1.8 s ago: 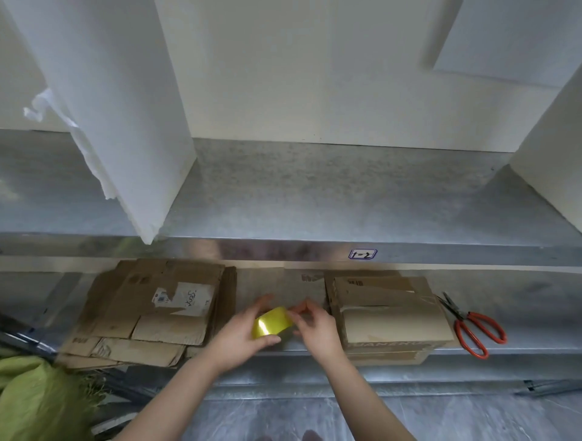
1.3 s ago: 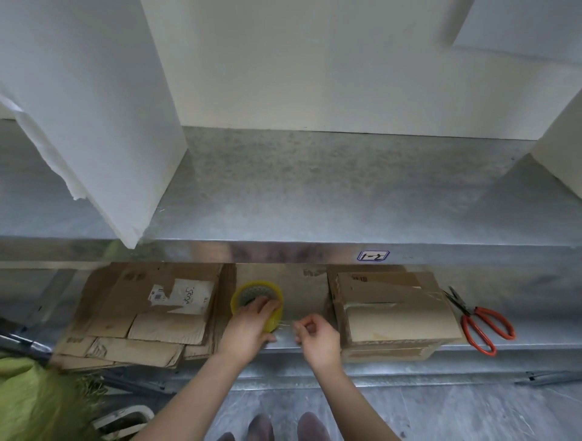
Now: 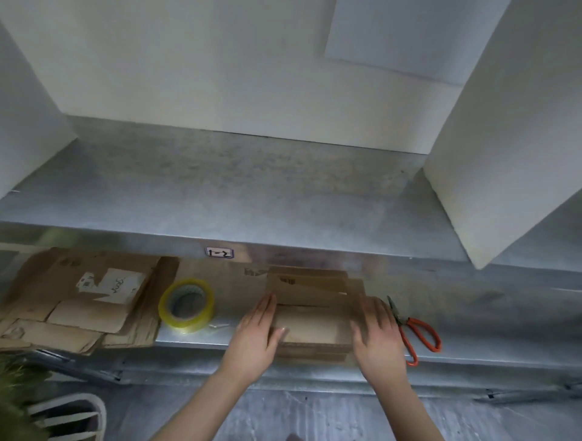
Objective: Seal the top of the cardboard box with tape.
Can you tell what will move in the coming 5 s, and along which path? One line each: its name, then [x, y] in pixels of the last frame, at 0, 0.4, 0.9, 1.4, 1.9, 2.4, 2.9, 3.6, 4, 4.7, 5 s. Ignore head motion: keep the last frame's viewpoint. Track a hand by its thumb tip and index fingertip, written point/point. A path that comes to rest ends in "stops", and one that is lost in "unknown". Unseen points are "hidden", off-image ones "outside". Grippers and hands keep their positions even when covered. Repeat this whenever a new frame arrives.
small brown cardboard box: [314, 314] [318, 314] [320, 318] [315, 329] [310, 352] [310, 360] [311, 329] [305, 302] [306, 305] [307, 325] [307, 327]
left hand: [286, 322]/[274, 293] [287, 325]/[288, 301] [288, 315]/[289, 307] [266, 355]/[278, 295] [273, 394]/[281, 327] [284, 406]/[275, 323] [277, 374]/[269, 306] [288, 354]/[282, 308] [287, 361]/[281, 312] [292, 382]/[292, 332] [299, 384]/[294, 331]
right hand: [354, 323]/[360, 306] [346, 325]/[350, 299] [345, 338]/[351, 301] [341, 354]/[378, 341] [324, 393]/[350, 354] [313, 433]/[353, 360] [313, 406]/[352, 335] [308, 357]/[330, 308] [317, 362]/[334, 311] [315, 385]/[331, 337] [317, 389]/[331, 338]

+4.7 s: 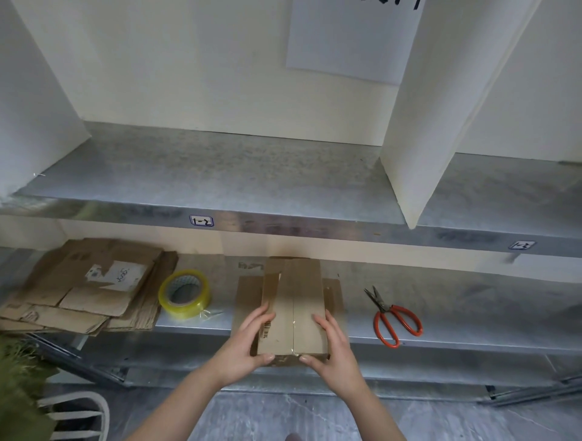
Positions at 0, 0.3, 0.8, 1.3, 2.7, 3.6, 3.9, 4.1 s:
yellow packing tape roll: [185, 294] [185, 294] [185, 294] [185, 292] [173, 370] [232, 369] [209, 356] [217, 364]
left hand: [276, 355]/[277, 311] [281, 353]/[278, 308] [187, 328]/[196, 296] [170, 329]/[178, 308] [185, 392]/[191, 346] [236, 398]/[233, 360] [227, 377]/[216, 346] [227, 388]/[223, 347]
right hand: [297, 358]/[312, 314] [296, 355]/[311, 314] [211, 323]/[210, 299] [212, 315]/[220, 299] [237, 365]/[245, 372] [330, 381]/[340, 390] [332, 375]/[341, 384] [346, 353]/[350, 359]

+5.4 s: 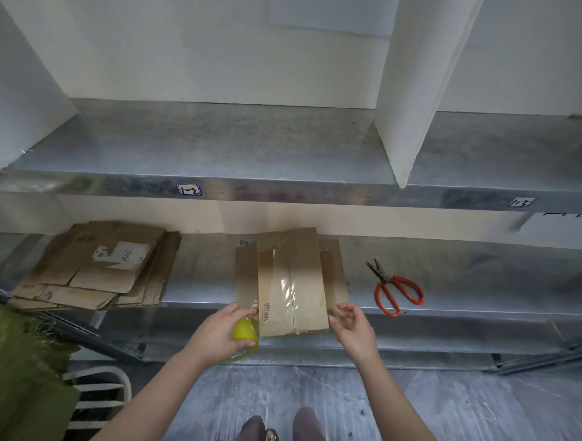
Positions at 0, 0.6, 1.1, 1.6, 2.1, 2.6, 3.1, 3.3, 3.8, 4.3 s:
yellow packing tape roll: [244, 336] [236, 332] [224, 328] [218, 327] [219, 329] [226, 334] [222, 338] stops
red-handled scissors: [392, 286] [392, 286] [392, 286] [392, 286] [392, 286] [389, 286] [389, 302] [384, 311] [261, 400] [244, 399]
left hand: [258, 340]/[259, 305] [250, 354]/[248, 315] [234, 339]/[234, 309] [227, 348]/[223, 315] [228, 344]/[225, 316] [237, 349]/[229, 323] [231, 349]/[224, 323] stops
right hand: [329, 318]/[336, 310] [300, 314]/[308, 281] [298, 314]/[305, 282] [295, 313]/[303, 282] [358, 309]/[361, 286] [390, 299]/[406, 288] [405, 316]/[407, 312] [386, 328]/[400, 322] [241, 409]/[264, 407] [234, 393]/[243, 401]

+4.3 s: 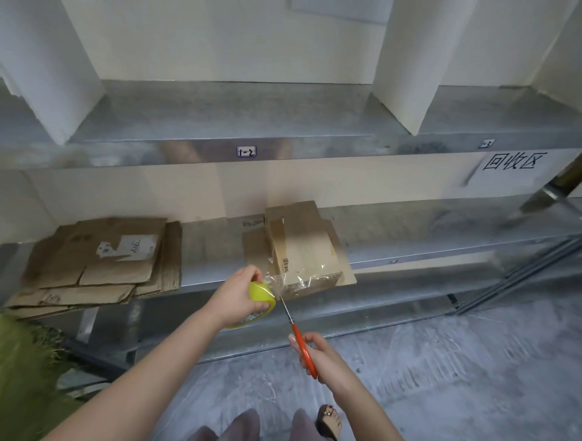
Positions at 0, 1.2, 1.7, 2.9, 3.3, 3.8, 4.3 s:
yellow packing tape roll: [260, 298] [262, 298] [259, 294] [261, 284] [260, 288] [258, 300] [254, 291]
red-handled scissors: [298, 338] [297, 331] [294, 327] [366, 241] stops
left hand: [269, 305]/[259, 282] [272, 305]/[262, 282] [267, 303]/[259, 280] [276, 292]/[261, 276] [274, 296]/[261, 277] [267, 309]/[257, 286] [259, 301]/[255, 281]
right hand: [292, 332]/[295, 343] [294, 335]/[292, 341] [285, 327]/[297, 333] [367, 252]/[376, 238] [372, 258]/[371, 244] [298, 300]/[294, 277] [291, 305]/[282, 280]

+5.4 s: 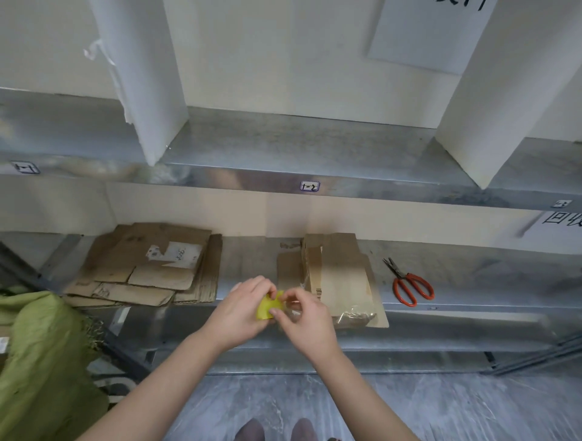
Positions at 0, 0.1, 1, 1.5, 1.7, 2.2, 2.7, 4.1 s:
yellow packing tape roll: [270, 306] [265, 307] [228, 272] [222, 273] stops
left hand: [276, 317]/[272, 301] [272, 315]/[270, 304] [247, 297]/[246, 266] [232, 301]/[237, 272] [233, 296]/[237, 266] [245, 297]/[249, 271] [330, 342]/[321, 311] [322, 323]/[326, 295]
right hand: [271, 311]/[280, 302] [269, 310]/[275, 304] [268, 292]/[273, 296] [263, 289]/[266, 290] [264, 289]/[267, 290] [257, 299]/[260, 282] [348, 337]/[347, 313] [373, 333]/[363, 298]

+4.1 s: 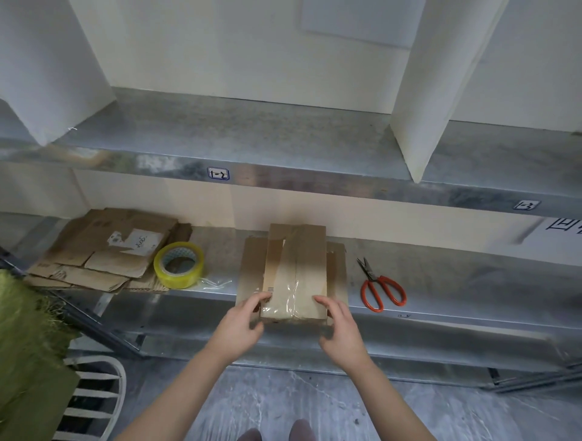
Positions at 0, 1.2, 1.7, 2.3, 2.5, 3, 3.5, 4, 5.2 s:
small brown cardboard box: [296, 273] [300, 283] [301, 272] [304, 274] [307, 273] [311, 271] [313, 278] [312, 282] [297, 278]
left hand: [263, 322]/[271, 293] [252, 318]/[276, 273] [277, 291]/[283, 269] [278, 293]/[284, 272] [275, 298]/[285, 268] [284, 295]/[284, 281] [303, 315]/[295, 284] [280, 286]/[283, 234] [260, 291]/[245, 276]
right hand: [321, 338]/[312, 299] [344, 331]/[329, 287] [320, 299]/[324, 280] [335, 301]/[331, 278] [338, 304]/[337, 280] [327, 309]/[330, 293] [326, 313]/[356, 290] [325, 321]/[355, 299] [323, 301]/[348, 257]

